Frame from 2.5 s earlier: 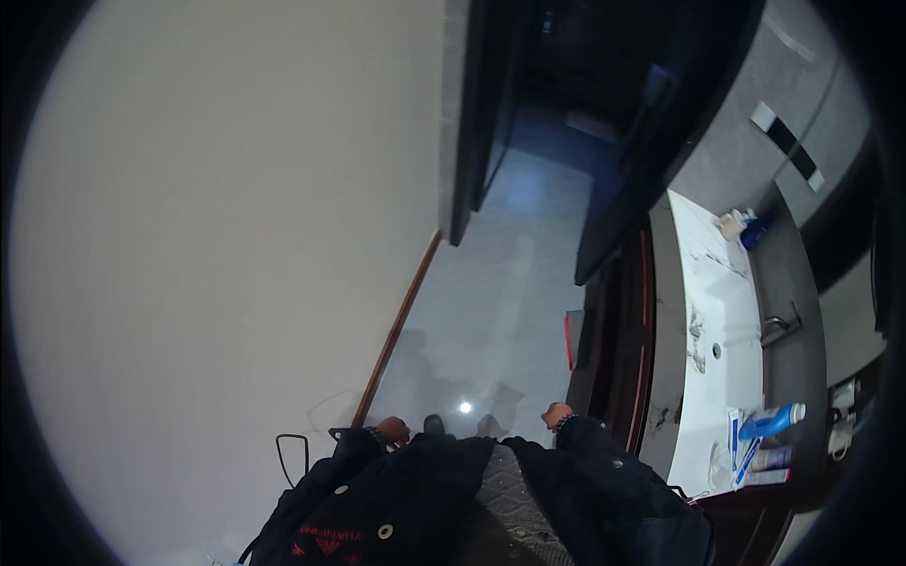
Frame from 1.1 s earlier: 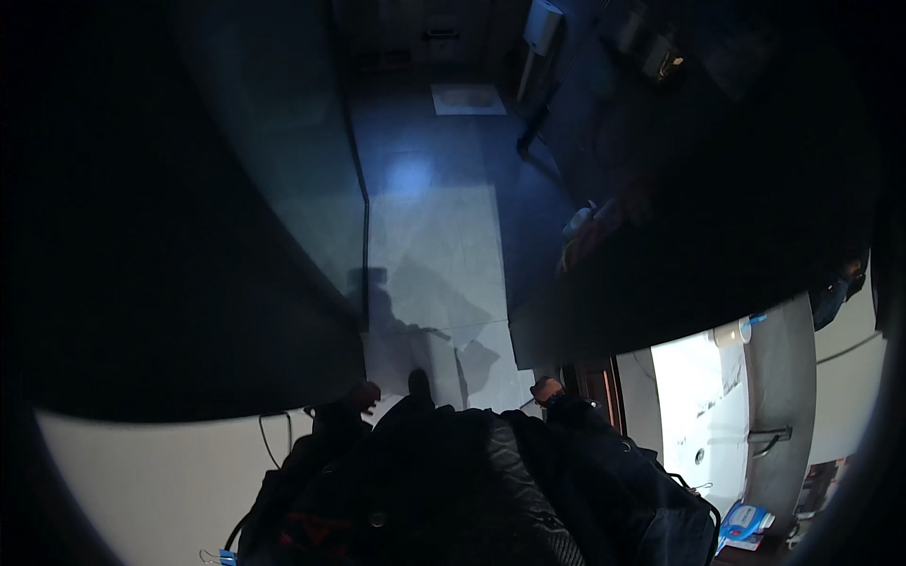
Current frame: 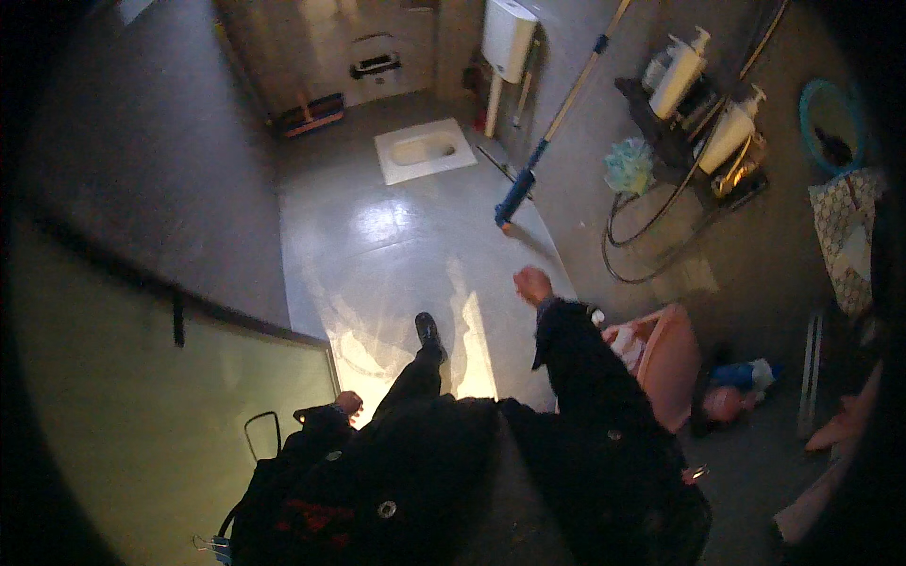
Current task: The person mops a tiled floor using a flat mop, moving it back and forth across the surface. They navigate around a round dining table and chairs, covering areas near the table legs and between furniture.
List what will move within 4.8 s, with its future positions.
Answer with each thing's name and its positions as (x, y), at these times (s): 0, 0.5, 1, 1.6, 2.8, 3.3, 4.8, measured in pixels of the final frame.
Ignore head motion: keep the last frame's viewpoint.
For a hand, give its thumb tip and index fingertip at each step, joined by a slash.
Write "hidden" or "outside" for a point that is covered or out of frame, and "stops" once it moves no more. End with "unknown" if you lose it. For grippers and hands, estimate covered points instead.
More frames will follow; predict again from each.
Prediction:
blue flat mop with metal handle: (569, 99) (569, 99) (577, 93) (517, 77) (227, 450) (260, 545) hidden
left hand: (363, 404)/(363, 407) (398, 196)/(396, 199) (375, 254)/(377, 262) (422, 329)/(423, 336) (382, 494)/(385, 495) (357, 527)/(358, 521) outside
right hand: (515, 278)/(519, 284) (575, 160)/(579, 165) (578, 79)/(594, 88) (504, 67)/(509, 73) (184, 508)/(193, 495) outside unknown

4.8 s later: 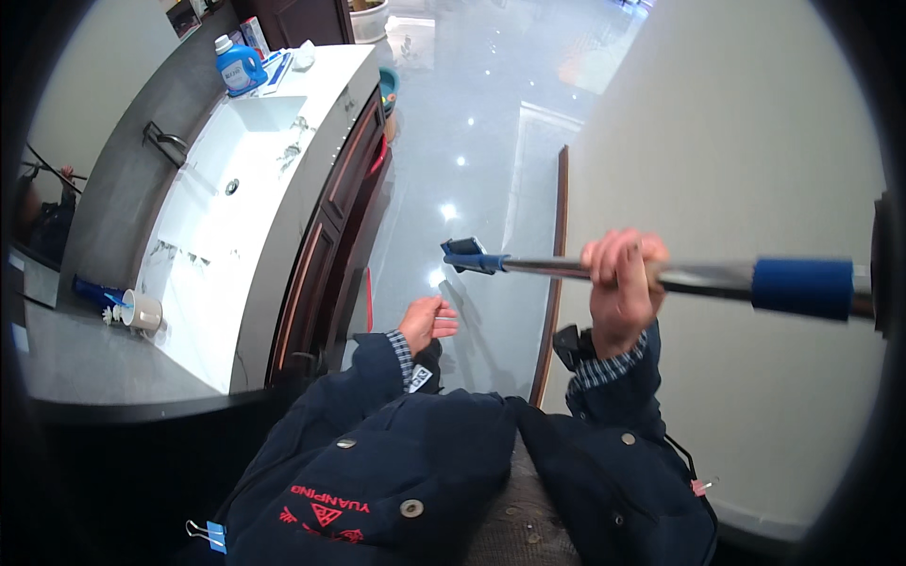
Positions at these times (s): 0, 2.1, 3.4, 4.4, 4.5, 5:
blue flat mop with metal handle: (602, 270) outside outside outside outside outside
left hand: (441, 295)/(447, 306) (515, 11)/(516, 13) outside outside outside outside
right hand: (631, 245)/(626, 263) outside outside outside outside outside

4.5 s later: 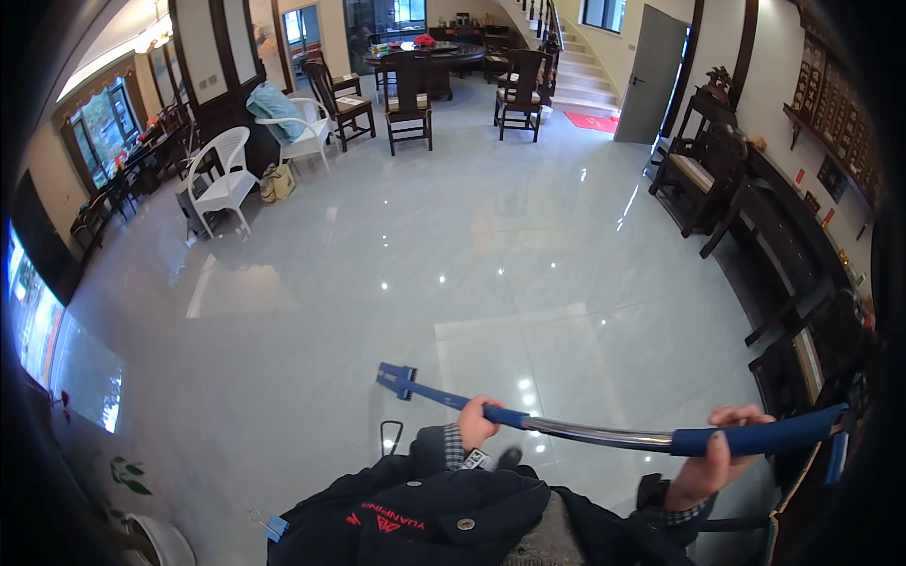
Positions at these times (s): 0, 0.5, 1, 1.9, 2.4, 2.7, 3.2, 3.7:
blue flat mop with metal handle: (512, 419) (558, 236) (521, 171) (523, 96) (519, 99) (509, 79) (504, 70) (486, 59)
left hand: (499, 421)/(498, 407) (525, 261)/(528, 267) (502, 201)/(505, 206) (514, 114)/(515, 118) (510, 95)/(511, 97) (504, 91)/(504, 94) (498, 80)/(498, 83) (486, 71)/(486, 73)
right hand: (725, 438)/(758, 410) (726, 185)/(749, 180) (644, 118)/(645, 124) (608, 69)/(610, 70) unknown

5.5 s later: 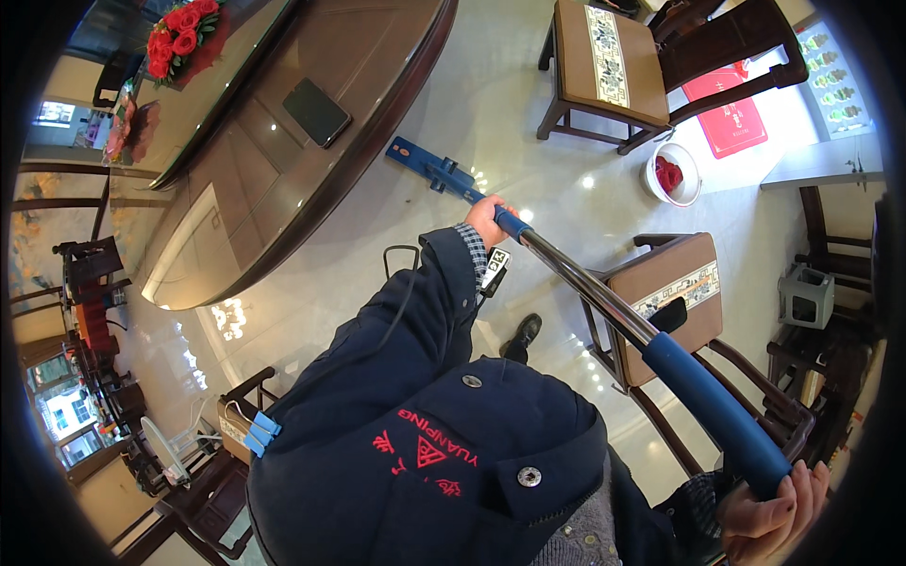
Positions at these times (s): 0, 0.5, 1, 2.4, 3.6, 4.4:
blue flat mop with metal handle: (515, 228) (536, 239) (513, 234) (455, 253) (458, 247) (450, 252)
left hand: (503, 200)/(502, 206) (498, 207)/(497, 214) (477, 209)/(474, 213) (446, 232)/(436, 231) (442, 229)/(434, 231) (431, 240)/(427, 244)
right hand: (794, 499)/(787, 474) (755, 434)/(764, 427) (658, 402)/(676, 380) (550, 376)/(554, 367) (595, 343)/(595, 327) (625, 321)/(622, 307)

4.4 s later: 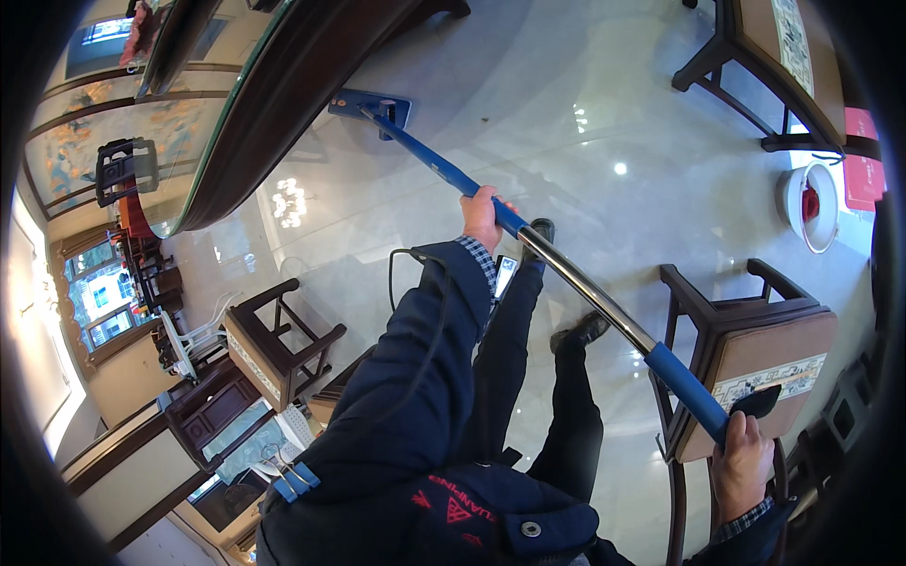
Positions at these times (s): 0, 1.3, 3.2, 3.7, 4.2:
blue flat mop with metal handle: (512, 224) (616, 219) (627, 446) (461, 271) (304, 464)
left hand: (493, 187)/(486, 190) (585, 161)/(582, 167) (591, 409)/(591, 405) (534, 124)/(534, 132) (395, 338)/(416, 330)
right hand: (723, 446)/(733, 433) (793, 503)/(808, 487) unknown

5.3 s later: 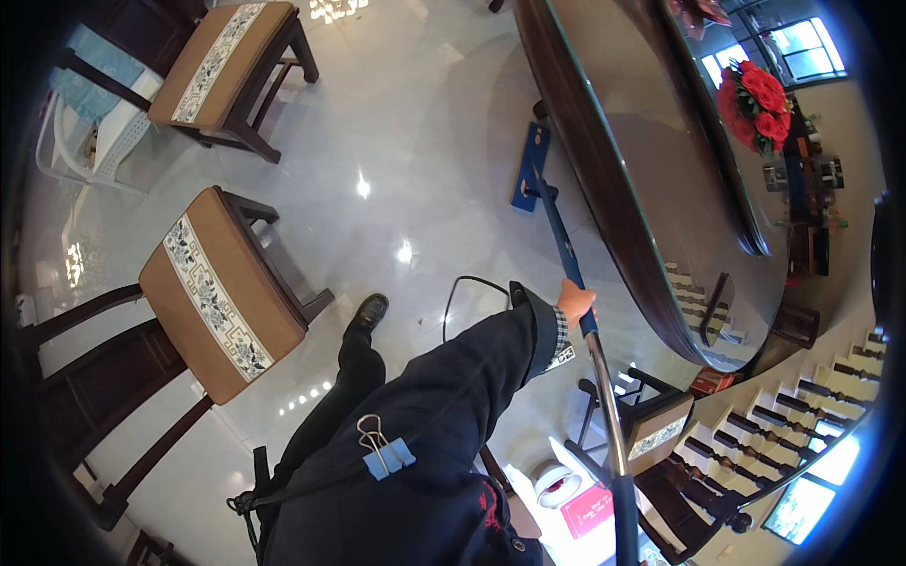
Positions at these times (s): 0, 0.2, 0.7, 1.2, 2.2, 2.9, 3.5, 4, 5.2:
blue flat mop with metal handle: (587, 324) (581, 291) (538, 272) (478, 407) (550, 185) (464, 365) (615, 466) (555, 437) (620, 427)
left hand: (592, 295)/(579, 288) (587, 265)/(572, 259) (541, 233)/(532, 233) (468, 330)/(465, 332) (558, 179)/(553, 181) (449, 289)/(447, 294) (617, 423)/(609, 413) (565, 409)/(558, 409) (611, 382)/(603, 371)
right hand: outside outside/(671, 553) outside/(682, 556) outside (645, 500)/(667, 469) outside outside unknown

